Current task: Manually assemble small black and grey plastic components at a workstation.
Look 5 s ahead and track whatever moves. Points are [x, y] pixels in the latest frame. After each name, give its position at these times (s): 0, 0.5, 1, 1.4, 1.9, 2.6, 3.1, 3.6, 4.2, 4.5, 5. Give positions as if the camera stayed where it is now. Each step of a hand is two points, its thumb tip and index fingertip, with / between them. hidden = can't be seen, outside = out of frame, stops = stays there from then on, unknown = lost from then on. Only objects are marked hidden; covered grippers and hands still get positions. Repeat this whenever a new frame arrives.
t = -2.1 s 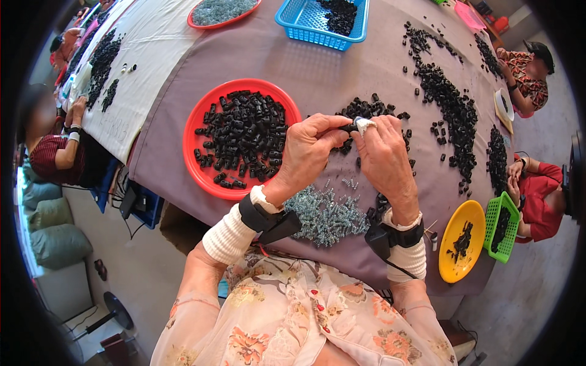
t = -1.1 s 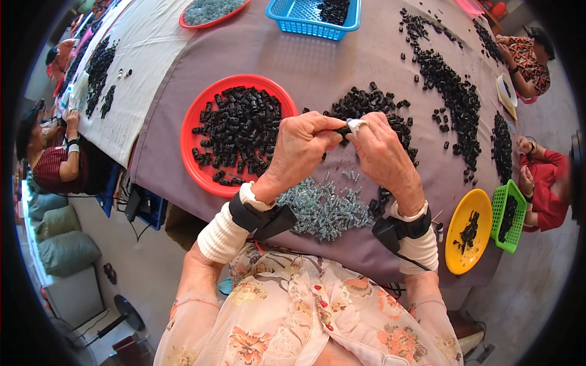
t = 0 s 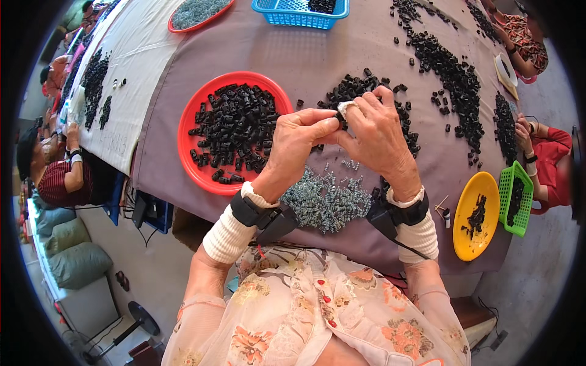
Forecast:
small black plastic housing: hidden hidden hidden hidden hidden [322, 124] [319, 131] [329, 136] [330, 120] stops
left hand: [330, 119]/[337, 115] [328, 118]/[338, 128] [321, 113]/[337, 130] [302, 110]/[318, 116] [258, 115]/[273, 123] [313, 121]/[322, 120] [315, 135]/[322, 126] [327, 143]/[331, 130] [323, 129]/[331, 114] stops
right hand: [333, 129]/[346, 116] [334, 132]/[345, 121] [335, 135]/[348, 127] [348, 125]/[359, 113] [359, 144]/[363, 139] [345, 155]/[345, 147] [339, 153]/[341, 149] [340, 139]/[344, 130] [335, 120]/[336, 104] [332, 117]/[330, 105] [331, 117]/[323, 109]

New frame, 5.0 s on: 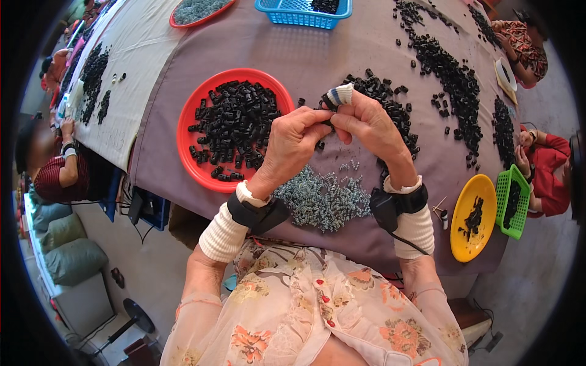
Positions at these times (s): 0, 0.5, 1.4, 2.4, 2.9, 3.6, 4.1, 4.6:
small black plastic housing: [328, 122] [326, 123] [329, 121] [307, 115] [335, 119] [340, 115] [344, 116] [344, 119]
left hand: [324, 129]/[330, 116] [320, 128]/[327, 115] [328, 129]/[333, 115] [306, 120]/[310, 109] [336, 124]/[340, 115] [341, 119]/[344, 110] [346, 121]/[348, 110] [344, 125]/[346, 110]
right hand: [333, 116]/[325, 108] [330, 116]/[328, 111] [337, 117]/[344, 114] [324, 145]/[329, 137] [350, 130]/[351, 120] [355, 123]/[357, 116] [360, 121]/[366, 112] [354, 124]/[362, 112]

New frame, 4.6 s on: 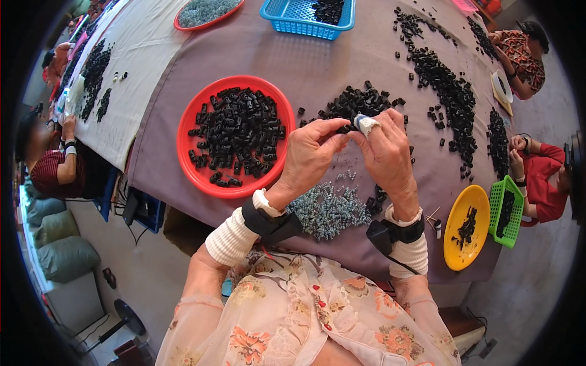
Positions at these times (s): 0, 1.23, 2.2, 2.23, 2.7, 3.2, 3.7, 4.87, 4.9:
small black plastic housing: [343, 130] [345, 136] [344, 134] [344, 134] [344, 136] [341, 143] [342, 138] [345, 144] [345, 144]
left hand: [343, 136]/[345, 121] [336, 141]/[344, 129] [339, 141]/[344, 129] [339, 140]/[344, 128] [337, 143]/[342, 129] [331, 146]/[338, 134] [336, 140]/[341, 134] [328, 130]/[340, 145] [328, 130]/[340, 145]
right hand: [353, 135]/[361, 124] [357, 142]/[360, 142] [350, 137]/[357, 127] [350, 137]/[357, 127] [351, 141]/[355, 135] [348, 147]/[351, 145] [338, 147]/[349, 131] [338, 149]/[352, 143] [338, 150]/[351, 144]

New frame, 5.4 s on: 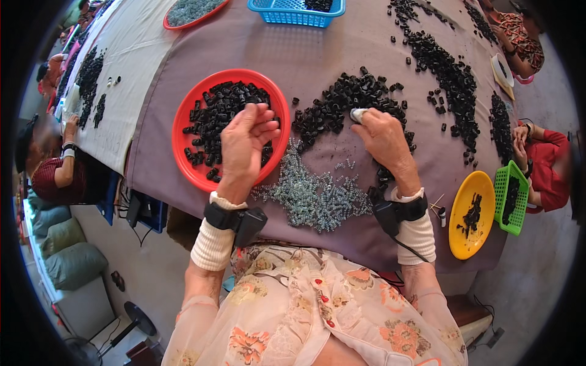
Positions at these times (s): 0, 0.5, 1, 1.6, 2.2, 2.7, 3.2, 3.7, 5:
small black plastic housing: hidden hidden hidden hidden [357, 131] [336, 133] [316, 126] [325, 133] [329, 132]
left hand: [247, 106]/[264, 109] [266, 116]/[277, 120] [292, 121]/[301, 126] [308, 132]/[316, 134] [322, 138]/[328, 141] [332, 136]/[333, 128] [314, 129]/[316, 122] [328, 142]/[328, 130] [331, 140]/[333, 125]
right hand: [352, 126]/[360, 120] [344, 117]/[346, 115] [366, 116]/[370, 113] [390, 134]/[394, 129] [357, 137]/[364, 131] [341, 140]/[346, 134] [353, 164]/[353, 159] [348, 149]/[351, 137] [339, 128]/[346, 120]

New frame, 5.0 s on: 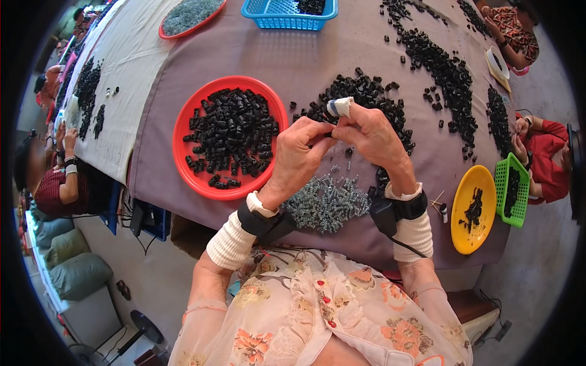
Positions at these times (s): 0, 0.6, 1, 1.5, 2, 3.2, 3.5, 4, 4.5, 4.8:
small black plastic housing: [328, 135] [330, 135] [328, 132] [322, 128] [330, 124] [330, 122] [329, 122] [332, 124] stops
small black plastic cap: [349, 152] [349, 152] [349, 152] [350, 143] [339, 130] [339, 124] [335, 121] hidden hidden hidden
left hand: [330, 142]/[331, 127] [331, 141]/[331, 130] [328, 140]/[329, 129] [323, 133]/[325, 126] [329, 127]/[332, 118] [330, 128]/[331, 117] [331, 127]/[333, 115] [330, 130]/[332, 114] [329, 135]/[331, 122] [330, 134]/[333, 120]
right hand: [337, 130]/[343, 121] [338, 130]/[341, 119] [348, 138]/[352, 130] [349, 149]/[353, 138] [339, 135]/[345, 121] [345, 130]/[350, 118] [339, 125]/[346, 115] [340, 129]/[347, 119] [339, 132]/[347, 129] [342, 132]/[348, 130]

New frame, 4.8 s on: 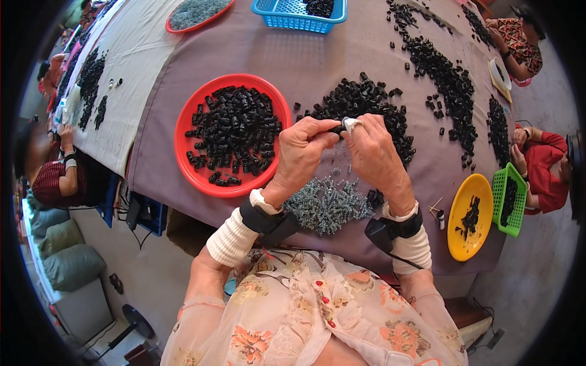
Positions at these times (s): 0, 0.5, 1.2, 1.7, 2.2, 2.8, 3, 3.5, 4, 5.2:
small black plastic housing: [337, 130] [335, 133] [340, 128] [338, 132] [341, 142] hidden hidden hidden hidden hidden
left hand: [332, 136]/[336, 122] [327, 139]/[334, 126] [329, 127]/[338, 128] [327, 124]/[337, 129] [334, 139]/[341, 146] [233, 120]/[247, 125] [278, 129]/[286, 133] [313, 148]/[315, 150] [316, 145]/[317, 149] [321, 148]/[323, 150]
right hand: [345, 135]/[350, 133] [343, 139]/[348, 138] [332, 136]/[347, 126] [335, 136]/[348, 130] [334, 148]/[345, 142] [401, 176]/[421, 150] [382, 208]/[410, 171] [371, 171]/[383, 151] [374, 202]/[379, 183] [353, 159]/[355, 151]

